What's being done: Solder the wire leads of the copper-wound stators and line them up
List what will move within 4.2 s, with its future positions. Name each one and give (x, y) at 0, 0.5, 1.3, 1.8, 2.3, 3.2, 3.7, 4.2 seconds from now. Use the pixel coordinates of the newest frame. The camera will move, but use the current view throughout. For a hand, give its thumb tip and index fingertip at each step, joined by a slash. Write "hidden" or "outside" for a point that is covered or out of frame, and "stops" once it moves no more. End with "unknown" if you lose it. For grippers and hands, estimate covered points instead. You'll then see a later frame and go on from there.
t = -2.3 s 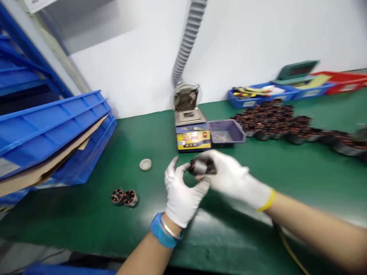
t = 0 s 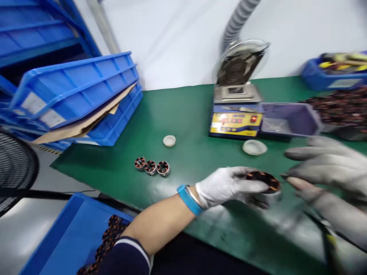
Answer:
copper-wound stator: (264, 186) (263, 180) (284, 186) (285, 146) hidden hidden (251, 66) hidden
left hand: (275, 183)/(274, 184) (287, 183)/(269, 183) (271, 178)/(254, 183) (250, 163)/(239, 171) (251, 172)/(248, 176) (256, 178)/(252, 176) (257, 179)/(254, 177) (270, 180)/(248, 158)

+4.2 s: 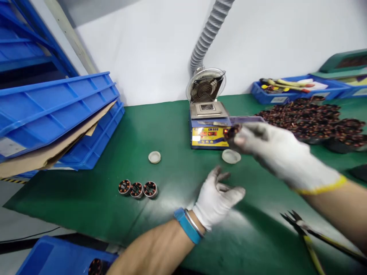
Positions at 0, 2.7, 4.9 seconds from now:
copper-wound stator: hidden (226, 195) (163, 190)
yellow-handled cutting pliers: (311, 237) (315, 228) hidden
left hand: (248, 192)/(227, 170) (246, 204)/(231, 193) (220, 173)/(224, 192)

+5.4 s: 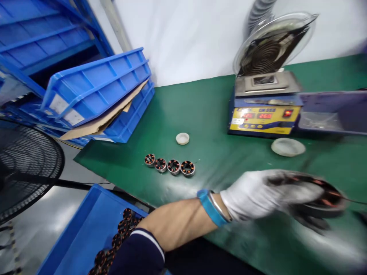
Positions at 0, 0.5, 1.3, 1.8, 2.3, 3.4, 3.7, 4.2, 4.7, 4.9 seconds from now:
copper-wound stator: (317, 196) (310, 188) (338, 190) (340, 182) hidden hidden hidden (279, 51) (278, 123) (276, 173)
left hand: (313, 190)/(323, 186) (321, 189)/(293, 157) (277, 150)/(258, 163) (265, 152)/(253, 169) (299, 185)/(285, 189) (296, 188)/(289, 181) (299, 188)/(289, 182) (304, 188)/(289, 181) (297, 179)/(282, 170) (280, 179)/(266, 164)

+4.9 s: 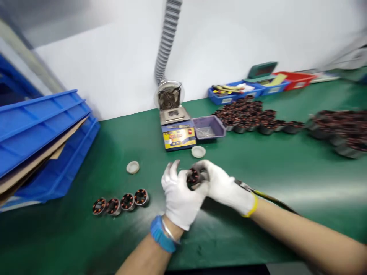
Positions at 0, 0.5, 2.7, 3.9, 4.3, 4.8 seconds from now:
copper-wound stator: (197, 178) (152, 192) (148, 192) stops
copper-wound stator: hidden hidden (208, 188) (222, 181) (221, 153) (210, 147)
left hand: (200, 182)/(191, 173) (154, 189)/(151, 193) (209, 177)/(208, 180) (207, 190)/(198, 197) (194, 174)/(192, 182) (203, 179)/(202, 182)
right hand: (194, 184)/(192, 170) (316, 147)/(337, 136) (213, 190)/(202, 169) (218, 182)/(215, 175) (215, 161)/(217, 146) (210, 153)/(207, 142)

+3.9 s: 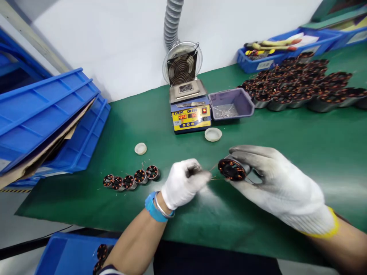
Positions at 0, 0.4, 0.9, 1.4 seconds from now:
copper-wound stator: (233, 169) (239, 136) (226, 128) (219, 115)
left hand: (213, 178)/(201, 183) (200, 159)/(197, 167) (212, 164)/(210, 167) (213, 164)/(212, 167)
right hand: (228, 170)/(225, 162) (230, 145)/(235, 127) (225, 135)/(224, 123) (219, 127)/(218, 128)

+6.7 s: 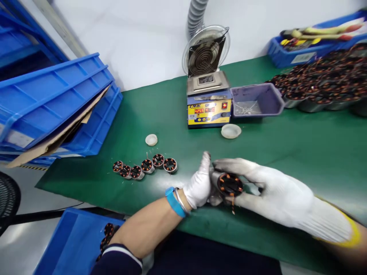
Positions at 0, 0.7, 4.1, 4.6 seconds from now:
copper-wound stator: (228, 184) (243, 170) (216, 149) (232, 160)
right hand: (229, 188)/(214, 168) (244, 175)/(235, 158) unknown

